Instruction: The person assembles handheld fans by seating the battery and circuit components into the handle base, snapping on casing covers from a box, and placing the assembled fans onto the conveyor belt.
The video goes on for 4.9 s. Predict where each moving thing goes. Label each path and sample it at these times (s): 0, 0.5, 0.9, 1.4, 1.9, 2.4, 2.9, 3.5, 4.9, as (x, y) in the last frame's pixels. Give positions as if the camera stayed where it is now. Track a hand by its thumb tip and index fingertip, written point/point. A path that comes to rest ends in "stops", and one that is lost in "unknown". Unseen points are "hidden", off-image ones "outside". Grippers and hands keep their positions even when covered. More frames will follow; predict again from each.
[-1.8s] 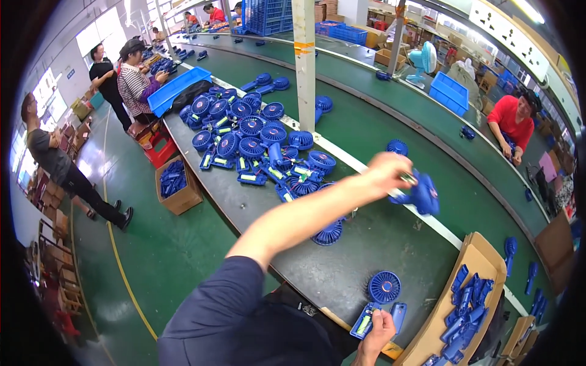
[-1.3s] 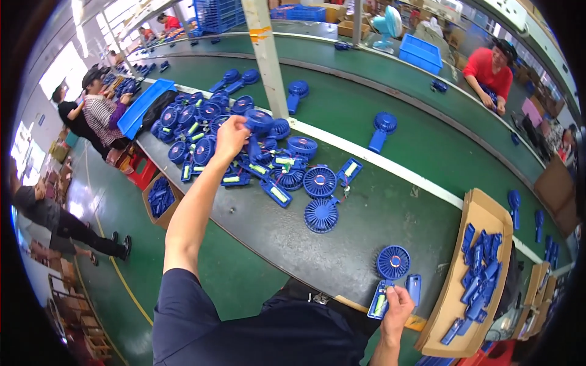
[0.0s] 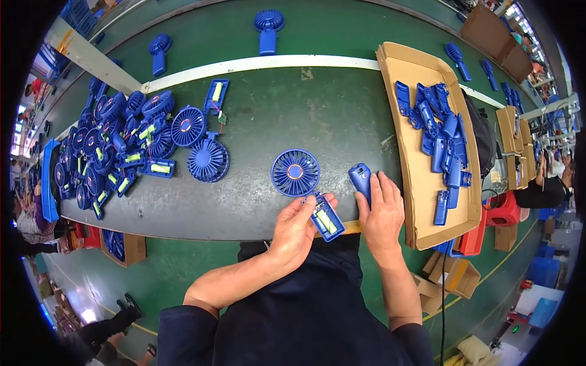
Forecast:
blue handheld fan: (306, 189) (316, 189) (318, 189) (317, 190) (315, 195) (324, 200) (325, 200) (321, 193) (342, 186)
blue handle cover: (363, 182) (350, 213) (335, 212) (336, 212) (333, 225) (335, 231) (337, 231) (333, 227) (278, 126)
left hand: (311, 197)/(324, 196) (308, 195)/(333, 193) (299, 194)/(336, 191) (303, 195)/(337, 192) (314, 206)/(333, 201) (323, 215)/(339, 213) (324, 214)/(339, 211) (319, 209)/(336, 205) (308, 171)/(303, 142)
right hand: (361, 195)/(376, 176) (347, 222)/(361, 201) (337, 224)/(346, 203) (334, 227)/(341, 205) (343, 223)/(349, 215) (337, 222)/(332, 228) (345, 222)/(330, 226) (344, 224)/(325, 224) (341, 194)/(341, 182)

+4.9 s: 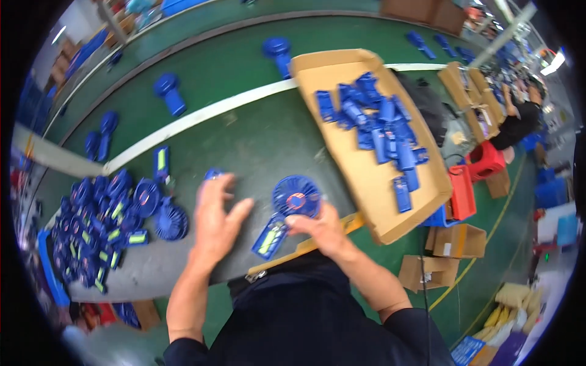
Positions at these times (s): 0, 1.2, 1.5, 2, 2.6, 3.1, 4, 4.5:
blue handheld fan: (287, 210) (258, 224) (256, 224) (238, 232) (176, 242) (215, 230) (246, 223) (245, 220)
blue handle cover: (213, 177) (203, 187) (203, 187) (203, 187) (203, 183) (274, 199) (301, 208) (284, 233)
left hand: (250, 208)/(237, 185) (277, 233)/(291, 231) (276, 235)/(290, 230) (259, 238)/(272, 230) (204, 248)/(215, 235) (242, 234)/(256, 227) (269, 226)/(283, 218) (257, 226)/(288, 213)
right hand: (288, 219)/(288, 206) (287, 242)/(286, 229) (286, 241)/(285, 226) (273, 241)/(269, 229) (217, 202)/(210, 185) (283, 226)/(275, 222) (310, 216)/(314, 198) (297, 244)/(297, 226)

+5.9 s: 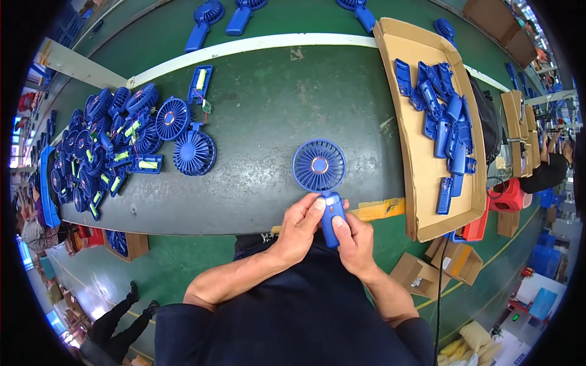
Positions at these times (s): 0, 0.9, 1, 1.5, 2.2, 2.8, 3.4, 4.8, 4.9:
blue handheld fan: (324, 185) (327, 185) (324, 171) (314, 5) (405, 13) stops
blue handle cover: (332, 218) (347, 225) (339, 213) (313, 30) (332, 3) stops
blue handheld fan: (194, 148) (194, 148) (194, 148) (194, 148) (194, 148) (213, 161) (335, 229) (333, 185) (333, 187)
left hand: (321, 202)/(335, 199) (327, 210)/(345, 192) (328, 203)/(342, 179) (314, 22)/(313, 23) (268, 107)/(243, 74) (251, 174)/(224, 139) (321, 201)/(342, 158) (324, 208)/(320, 197) (331, 214)/(326, 203)
right hand: (334, 220)/(337, 230) (360, 205)/(331, 226) (353, 193)/(324, 228) (331, 194)/(334, 196) (343, 193)/(344, 187) (337, 193)/(341, 185) (353, 236)/(362, 177) (355, 174)/(350, 167) (349, 176)/(344, 172)

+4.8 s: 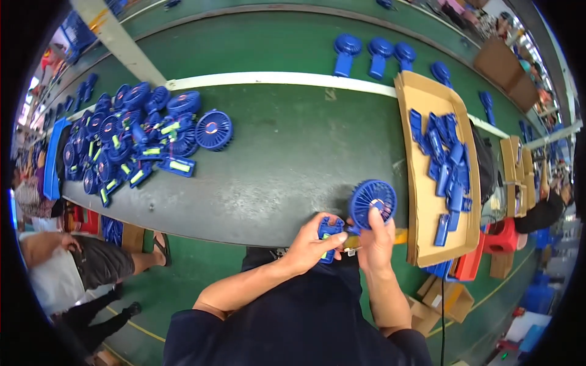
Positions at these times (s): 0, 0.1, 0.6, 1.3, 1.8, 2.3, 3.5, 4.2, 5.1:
blue handheld fan: (360, 214) (360, 216) (351, 219) (334, 212) (344, 219) (343, 215) (347, 220) (342, 210) (339, 207)
left hand: (345, 235)/(341, 225) (350, 240)/(345, 231) (344, 236)/(346, 238) (326, 223)/(340, 225) (339, 231)/(345, 237) (338, 229)/(348, 228) (341, 229)/(350, 241) (340, 223)/(348, 225) (340, 222)/(349, 220)
right hand: (376, 208)/(371, 202) (371, 209)/(366, 206) (346, 219)/(350, 209) (350, 243)/(360, 230) (352, 243)/(354, 239) (353, 247)/(355, 243) (357, 243)/(359, 241) (348, 245)/(359, 235) (346, 234)/(350, 229)

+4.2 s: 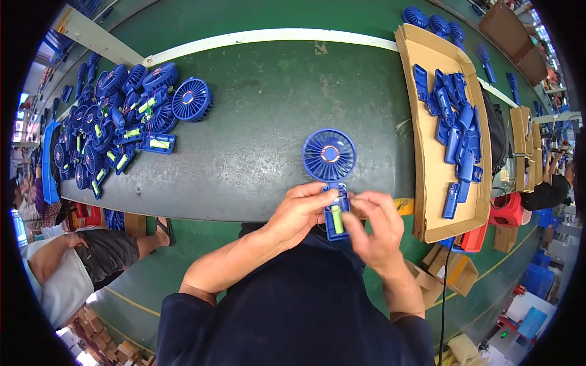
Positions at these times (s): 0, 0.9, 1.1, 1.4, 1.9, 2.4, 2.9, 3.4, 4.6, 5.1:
blue handheld fan: (331, 176) (328, 172) (327, 173) (339, 179) (335, 173) (328, 177) (320, 173) (323, 177) (324, 172) (319, 171)
blue handle cover: (451, 200) (451, 200) (451, 200) (451, 200) (451, 200) (468, 185) (354, 182) (354, 182) (348, 200) (345, 198)
left hand: (333, 190)/(343, 191) (333, 188)/(344, 186) (328, 191)/(341, 186) (337, 197)/(345, 195) (324, 180)/(334, 186) (320, 182)/(327, 189) (320, 180)/(332, 185) (323, 188)/(333, 189) (312, 176)/(345, 180) (311, 177)/(347, 178)
right hand: (344, 215)/(355, 204) (341, 202)/(345, 197) (341, 201)/(349, 185) (344, 201)/(345, 178) (370, 209)/(381, 187) (452, 200)/(461, 188) (373, 185)/(384, 172) (337, 194)/(339, 185) (354, 216)/(363, 196) (350, 214)/(358, 193)

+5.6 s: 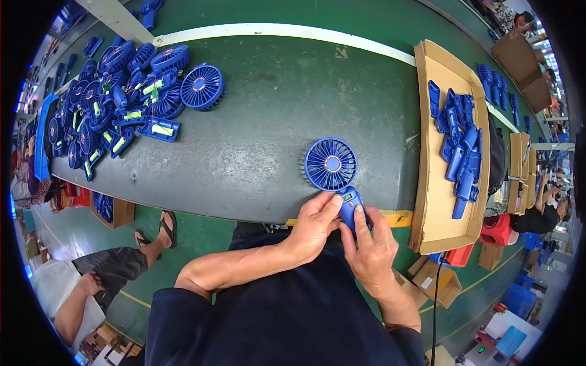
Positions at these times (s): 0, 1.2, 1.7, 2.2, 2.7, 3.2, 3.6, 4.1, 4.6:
blue handheld fan: (337, 181) (353, 191) (354, 183) (334, 45) outside outside stops
blue handle cover: (353, 210) (358, 224) (361, 222) (334, 77) (341, 41) (348, 4) stops
blue fan with open handle: (202, 87) (202, 87) (202, 87) (202, 87) (202, 87) (206, 94) (315, 156) (342, 156) (358, 174)
left hand: (337, 196)/(352, 194) (335, 203)/(353, 201) (346, 205)/(360, 195) (341, 67)/(335, 61) (347, 14)/(330, 2) (236, 104)/(213, 72) (316, 186)/(313, 140) (282, 155)/(286, 113) (275, 196)/(278, 168)
right hand: (347, 226)/(358, 208) (338, 231)/(343, 219) (347, 222)/(343, 207) (356, 193)/(360, 196) (359, 193)/(362, 189) (358, 188)/(359, 192) (354, 188)/(365, 177) (331, 177)/(373, 147) (351, 181)/(381, 159)

